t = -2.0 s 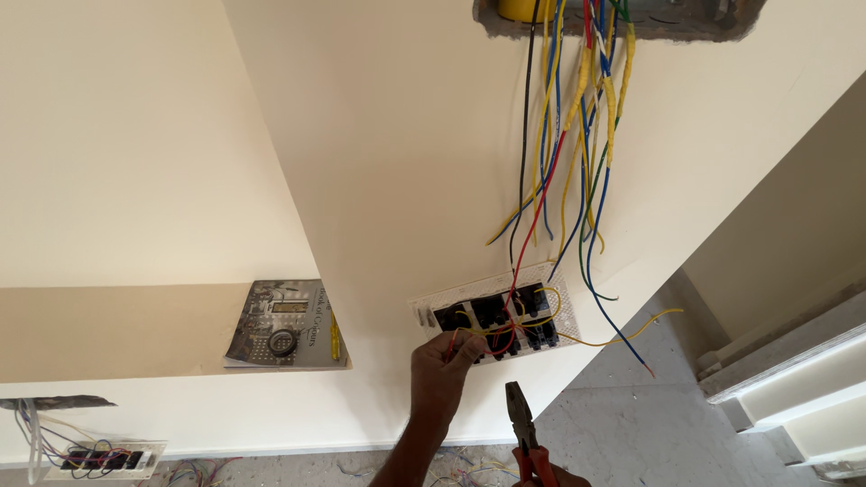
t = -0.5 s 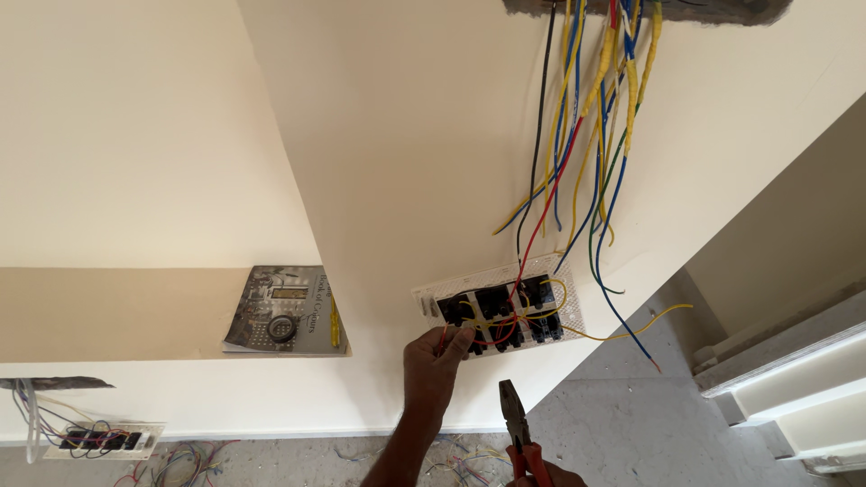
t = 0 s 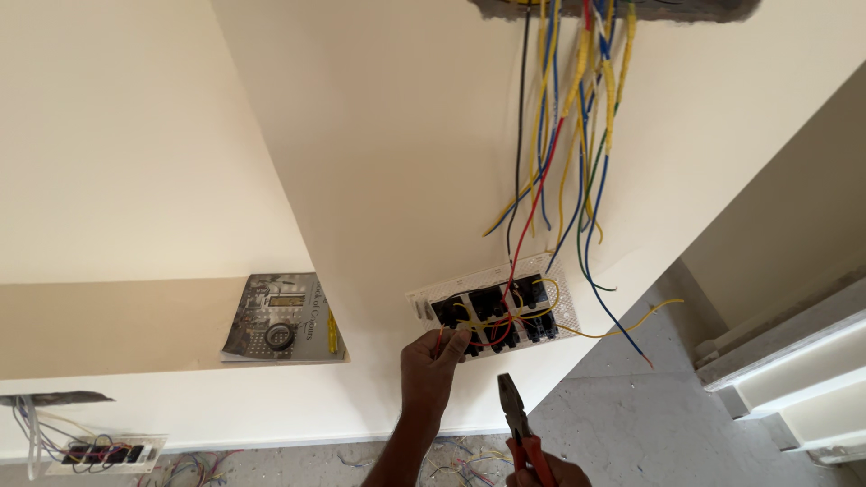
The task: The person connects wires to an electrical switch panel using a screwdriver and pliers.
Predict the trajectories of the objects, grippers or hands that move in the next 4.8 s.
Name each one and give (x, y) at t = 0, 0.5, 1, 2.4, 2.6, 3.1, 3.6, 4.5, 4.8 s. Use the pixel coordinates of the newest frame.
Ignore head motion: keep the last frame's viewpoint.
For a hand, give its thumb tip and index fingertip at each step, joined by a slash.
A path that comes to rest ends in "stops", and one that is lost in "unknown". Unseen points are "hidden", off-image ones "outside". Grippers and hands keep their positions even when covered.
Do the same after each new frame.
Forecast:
red-handled pliers: (520, 427) (500, 412) (507, 424) (506, 439) (505, 439) (503, 442) (502, 440) stops
short loose piece of red wire: (438, 340) (434, 347) (432, 347) (434, 334) (430, 330) (443, 322) (435, 334) (441, 412) hidden
left hand: (465, 330)/(465, 350) (461, 337)/(463, 352) (458, 339)/(460, 355) (459, 328)/(462, 344) (457, 322)/(455, 332) (460, 313)/(451, 311) (460, 317)/(456, 323) (443, 325)/(458, 347) (444, 327)/(460, 343)
right hand: (524, 466)/(518, 447) (504, 453)/(499, 437) (511, 460)/(508, 445) (519, 441)/(496, 448) (517, 441)/(495, 447) (504, 439)/(483, 445) (501, 437)/(480, 442) (502, 438)/(483, 443) (506, 439)/(487, 443)

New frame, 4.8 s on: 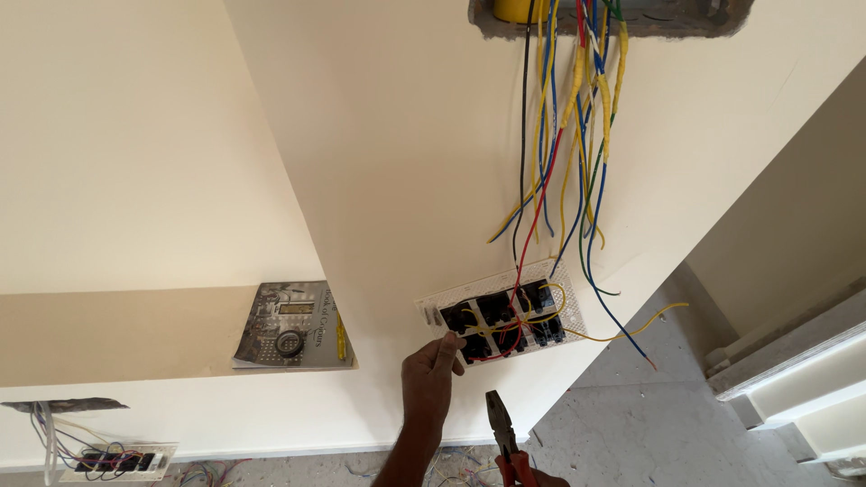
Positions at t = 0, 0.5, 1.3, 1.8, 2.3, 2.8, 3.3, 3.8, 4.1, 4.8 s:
red-handled pliers: (507, 445) (509, 447) (507, 446) (505, 444) (503, 424) (487, 377) (358, 404) (311, 317) (293, 317) (307, 324)
short loose piece of red wire: hidden hidden hidden (454, 406) (451, 393) (448, 379) (305, 400) (270, 409) (258, 415) (357, 413)
left hand: (452, 333)/(468, 349) (450, 344)/(462, 346) (447, 346)/(463, 350) (458, 346)/(470, 351) (459, 328)/(471, 326) (425, 337)/(436, 328) (292, 356)/(306, 349) (253, 363)/(268, 356) (241, 374)/(254, 367) (346, 364)/(365, 361)
right hand: (516, 447)/(497, 452) (512, 447)/(494, 451) (510, 445)/(493, 449) (512, 444)/(497, 446) (513, 454)/(501, 435) (487, 407)/(474, 399) (348, 430)/(353, 421) (292, 360)/(309, 327) (276, 363)/(293, 329) (361, 412)/(366, 414)

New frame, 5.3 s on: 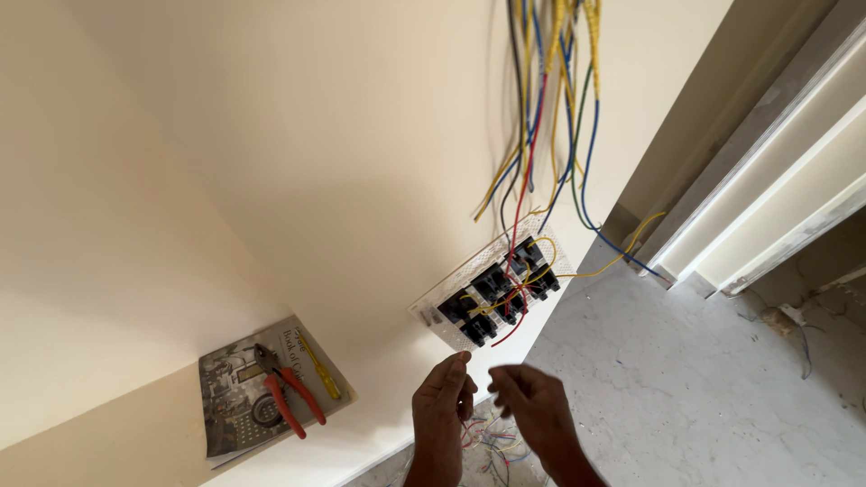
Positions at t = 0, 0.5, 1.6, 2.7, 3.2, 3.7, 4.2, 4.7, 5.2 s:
red-handled pliers: (280, 379) (280, 379) (280, 379) (280, 379) (280, 379) (280, 379) (282, 378) (279, 400) (526, 388)
short loose piece of red wire: (470, 426) hidden (467, 375) (504, 360) hidden hidden hidden hidden hidden
left hand: (458, 364)/(472, 358) (475, 347)/(484, 343) (444, 370)/(442, 368) (450, 368)/(448, 369) (460, 358)/(455, 358) (415, 367)/(400, 371) (306, 404)/(313, 414) (307, 440)/(311, 428) (509, 443)/(513, 438)
right hand: (497, 376)/(489, 379) (505, 335)/(498, 337) (489, 379)/(485, 376) (524, 374)/(522, 369) (536, 347)/(535, 339) (532, 340)/(527, 338) (498, 393)/(497, 390) (460, 442)/(454, 427) (490, 424)/(487, 383)

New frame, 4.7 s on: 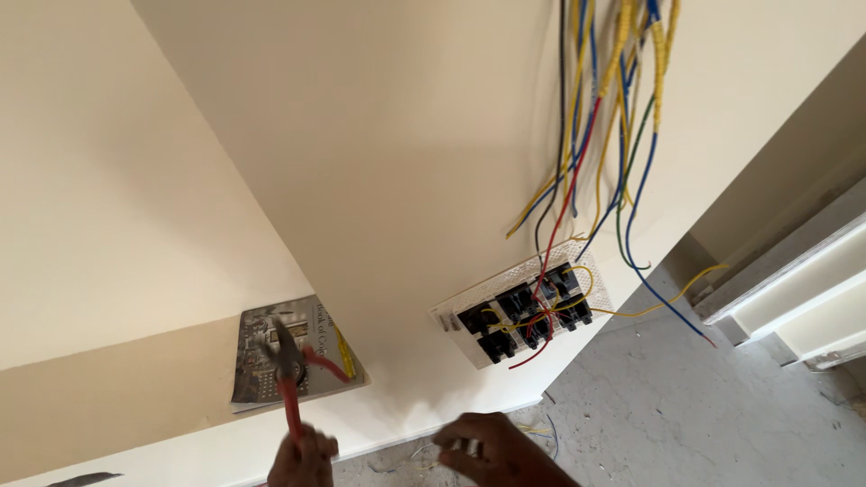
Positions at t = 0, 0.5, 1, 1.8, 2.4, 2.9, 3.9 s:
red-handled pliers: (291, 372) (533, 432) (621, 419) (639, 401) (628, 399) (630, 399) (600, 379)
red switch panel wire: (536, 353) (536, 353) (540, 347) (549, 327) (550, 328) (549, 325) (541, 325)
left hand: (308, 416)/(316, 406) (500, 477)/(506, 473) (524, 352)/(529, 336) (580, 348)/(569, 349) (577, 358)/(574, 355) (575, 358)/(568, 362) (549, 347)/(537, 361)
right hand: (445, 463)/(444, 445) (482, 453)/(489, 409) (578, 435)/(568, 423) (597, 414)/(594, 394) (592, 410)/(592, 413) (585, 410)/(583, 408) (574, 401)/(574, 393)

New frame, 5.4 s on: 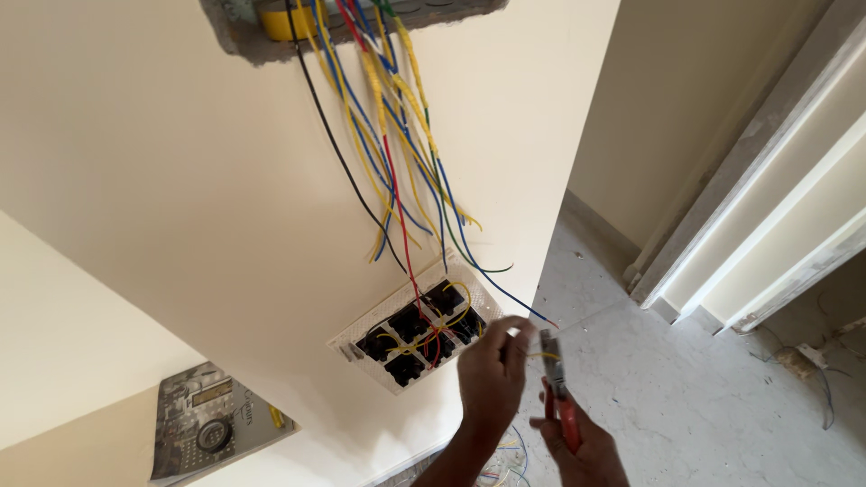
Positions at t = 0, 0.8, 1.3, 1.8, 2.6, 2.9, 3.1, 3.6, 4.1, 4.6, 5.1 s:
red-handled pliers: (560, 391) (544, 389) (543, 386) (544, 384) (475, 438) (359, 473) (323, 460) (284, 473) (231, 397) stops
yellow screwdriver: (273, 413) (273, 413) (273, 413) (273, 413) (273, 413) (273, 413) (273, 413) (217, 408) (168, 459) (363, 430) (471, 382)
yellow switch panel wire: (536, 354) (473, 344) (470, 347) (505, 374) stops
left hand: (523, 329)/(524, 325) (529, 351)/(522, 350) (508, 375)/(511, 363) (543, 397)/(501, 383) (389, 402)/(373, 379) (303, 405)/(278, 399) (304, 413)/(271, 402) (249, 424)/(251, 432) outside/(221, 478) (381, 470)/(396, 467) (428, 420)/(432, 423)
right hand: (547, 423)/(553, 388) (538, 417)/(539, 401) (543, 411)/(539, 396) (543, 408)/(544, 405) (477, 462)/(472, 452) outside outside/(331, 478) outside/(296, 486) (232, 458)/(244, 405) (367, 450)/(361, 451) (451, 400)/(459, 368)

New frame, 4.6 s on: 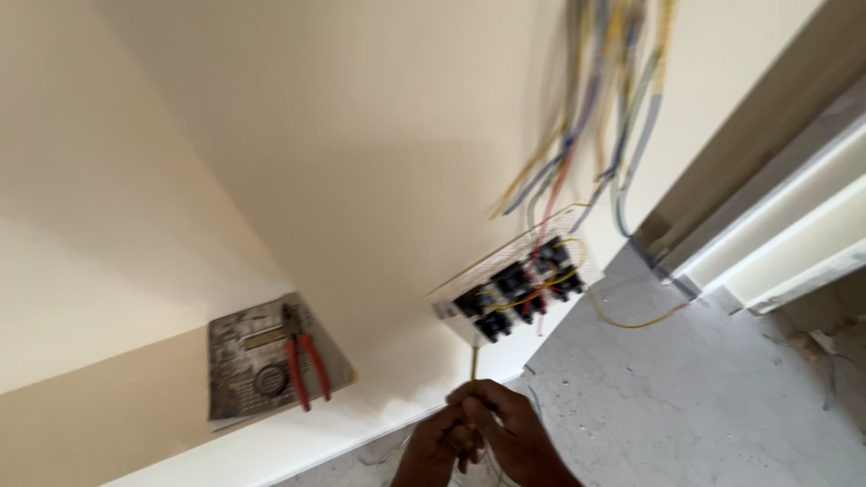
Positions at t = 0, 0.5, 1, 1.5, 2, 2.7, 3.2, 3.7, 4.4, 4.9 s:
yellow screwdriver: (472, 386) (603, 344) (601, 364) (618, 364) (587, 379) (598, 380) (589, 386) (591, 384) (586, 372) (606, 363)
left hand: (468, 423)/(480, 422) (529, 379)/(528, 383) (548, 366)/(539, 349) (564, 353)/(567, 349) (544, 358)/(555, 353) (548, 362)/(554, 361) (547, 361)/(554, 358) (547, 355)/(550, 353) (548, 353)/(550, 350) (483, 337)/(451, 331)
right hand: (469, 405)/(457, 405) (560, 362)/(564, 331) (570, 355)/(567, 343) (589, 359)/(586, 351) (557, 362)/(551, 379) (561, 372)/(549, 376) (557, 364)/(550, 374) (560, 363)/(557, 364) (558, 358)/(556, 363) (569, 350)/(556, 370)

